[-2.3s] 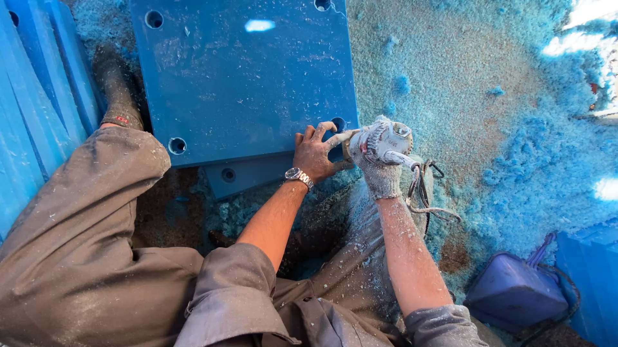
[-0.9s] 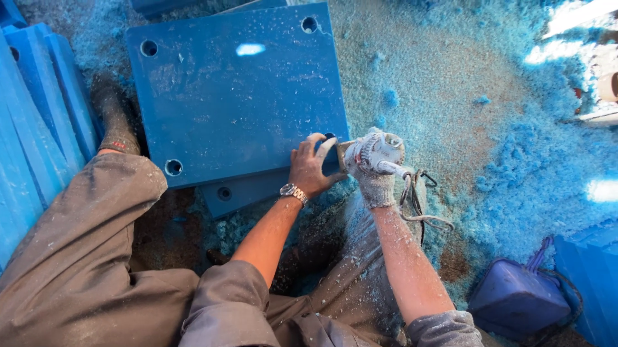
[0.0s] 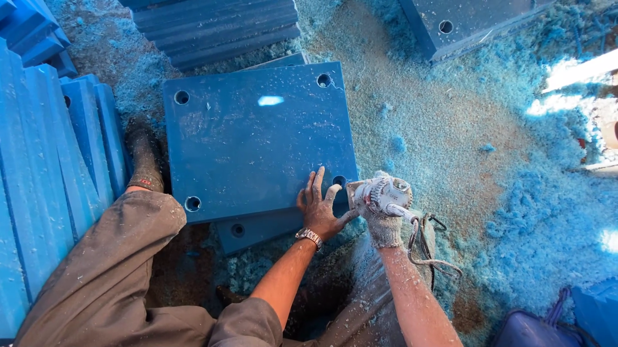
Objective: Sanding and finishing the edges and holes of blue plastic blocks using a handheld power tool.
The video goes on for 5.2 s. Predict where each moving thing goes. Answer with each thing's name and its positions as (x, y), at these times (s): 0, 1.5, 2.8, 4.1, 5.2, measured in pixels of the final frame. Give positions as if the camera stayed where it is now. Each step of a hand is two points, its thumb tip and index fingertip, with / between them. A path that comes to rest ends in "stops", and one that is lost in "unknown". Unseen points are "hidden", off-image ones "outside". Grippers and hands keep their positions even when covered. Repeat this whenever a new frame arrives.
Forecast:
corded handheld trim router: (383, 196) (380, 185) (379, 174) (378, 160) (375, 146)
right hand: (358, 203)/(369, 186) (359, 202)/(375, 182) (355, 183)/(368, 165) (351, 171)/(364, 156) (348, 159)/(363, 146)

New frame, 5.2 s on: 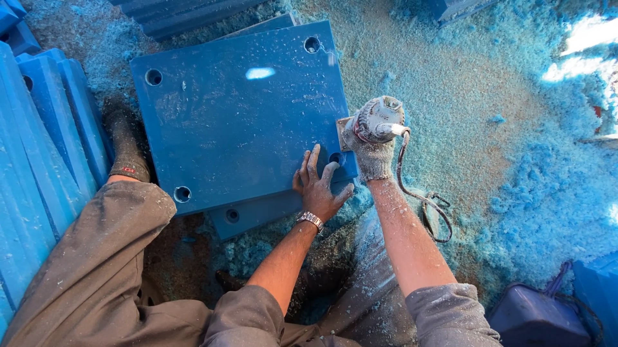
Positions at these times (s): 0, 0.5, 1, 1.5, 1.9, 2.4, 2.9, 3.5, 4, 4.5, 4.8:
corded handheld trim router: (376, 122) (375, 115) (372, 110) (371, 103) (371, 98) (370, 90) (368, 85) (368, 79) (367, 73) (367, 67) (366, 63)
right hand: (347, 137)/(362, 122) (346, 133)/(366, 116) (344, 128)/(363, 109) (344, 120)/(364, 102) (342, 116)/(362, 97) (341, 109)/(363, 88) (340, 104)/(360, 85) (337, 97)/(359, 78) (335, 92)/(355, 72) (335, 86)/(357, 66) (334, 82)/(358, 63)

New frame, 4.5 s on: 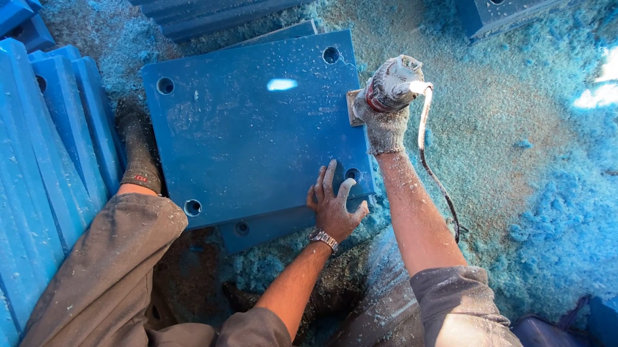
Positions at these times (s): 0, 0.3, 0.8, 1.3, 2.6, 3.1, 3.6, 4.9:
corded handheld trim router: (391, 88) (391, 84) (391, 77) (390, 81) (400, 174) (401, 175) (403, 171) (403, 153)
blue plastic block with four corner holes: (258, 128) (258, 128) (258, 128) (258, 135) (267, 195) stops
left hand: (366, 206)/(354, 185) (366, 205)/(354, 185) (366, 205)/(355, 184) (362, 203)/(360, 183) (333, 179)/(317, 121) (335, 171)/(321, 108) stops
right hand: (357, 105)/(381, 86) (356, 101)/(382, 82) (356, 97)/(379, 78) (360, 101)/(378, 79) (367, 183)/(380, 164) (368, 183)/(389, 159) (369, 179)/(389, 157) (367, 162)/(384, 143)

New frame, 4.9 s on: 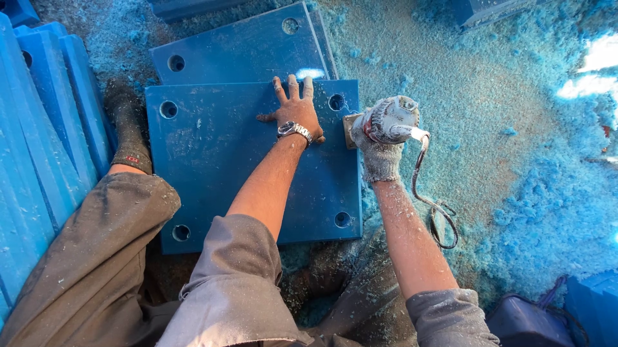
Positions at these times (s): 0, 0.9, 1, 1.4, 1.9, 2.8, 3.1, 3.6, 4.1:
corded handheld trim router: (388, 121) (387, 109) (388, 108) (388, 101) (388, 95) (386, 82) (386, 76) (386, 70) (386, 64)
right hand: (353, 130)/(371, 112) (351, 121)/(372, 101) (351, 121)/(372, 99) (352, 113)/(374, 93) (350, 111)/(372, 90) (350, 98)/(375, 79) (351, 94)/(374, 74) (350, 87)/(374, 67) (350, 81)/(370, 65)

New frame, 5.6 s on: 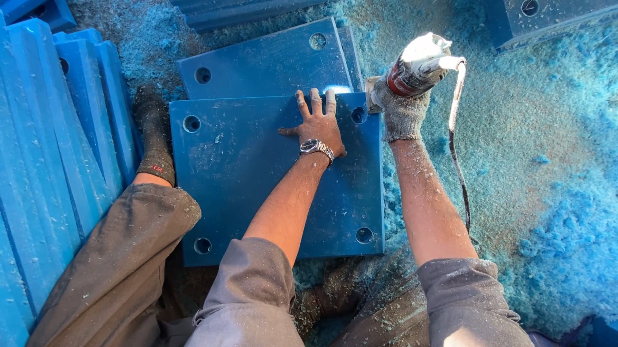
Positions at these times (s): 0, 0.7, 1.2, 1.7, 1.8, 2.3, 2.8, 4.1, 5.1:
corded handheld trim router: (414, 70) (418, 71) (418, 91) (434, 75) (457, 104) (516, 206) (522, 211) (426, 242) (422, 239)
blue plastic block with four corner holes: (277, 178) (277, 178) (277, 178) (277, 178) (277, 178) (299, 202) (312, 164) (307, 151) (305, 136)
left hand: (345, 154)/(331, 90) (345, 154)/(332, 89) (345, 152)/(333, 88) (348, 155)/(340, 93) (349, 154)/(358, 111) (395, 167)/(377, 126) (406, 198)/(410, 148) (374, 255)/(369, 209) (386, 248)/(379, 212)
right hand: (377, 85)/(401, 69) (381, 83)/(405, 66) (379, 102)/(402, 83) (399, 76)/(409, 70) (429, 101)/(433, 102) (505, 206)/(523, 185) (507, 213)/(529, 186) (432, 236)/(430, 235) (397, 234)/(401, 232)

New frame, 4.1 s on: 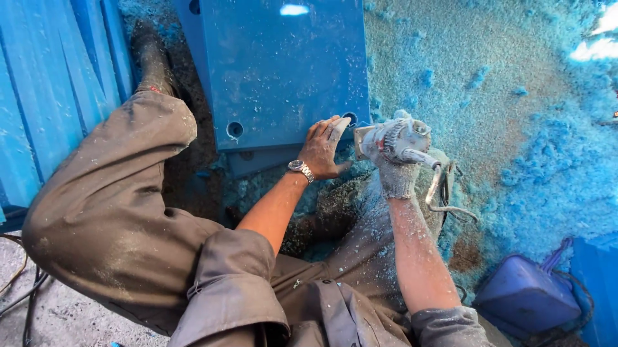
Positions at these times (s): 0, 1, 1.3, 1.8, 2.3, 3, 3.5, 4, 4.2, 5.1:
corded handheld trim router: (394, 141) (390, 136) (391, 139) (393, 137) (392, 135) (393, 131) (393, 128) (393, 125) (394, 122) (393, 109)
left hand: (350, 163)/(345, 119) (362, 157)/(355, 123) (364, 158)/(357, 123) (363, 156)/(356, 120) (364, 153)/(344, 121) stops
right hand: (399, 134)/(398, 135) (368, 133)/(372, 134) (365, 141)/(375, 129) (365, 137)/(379, 122) (364, 137)/(379, 122) (361, 137)/(377, 123) (362, 135)/(376, 125) (363, 130)/(377, 117) (363, 128)/(379, 113) (361, 115)/(379, 98)

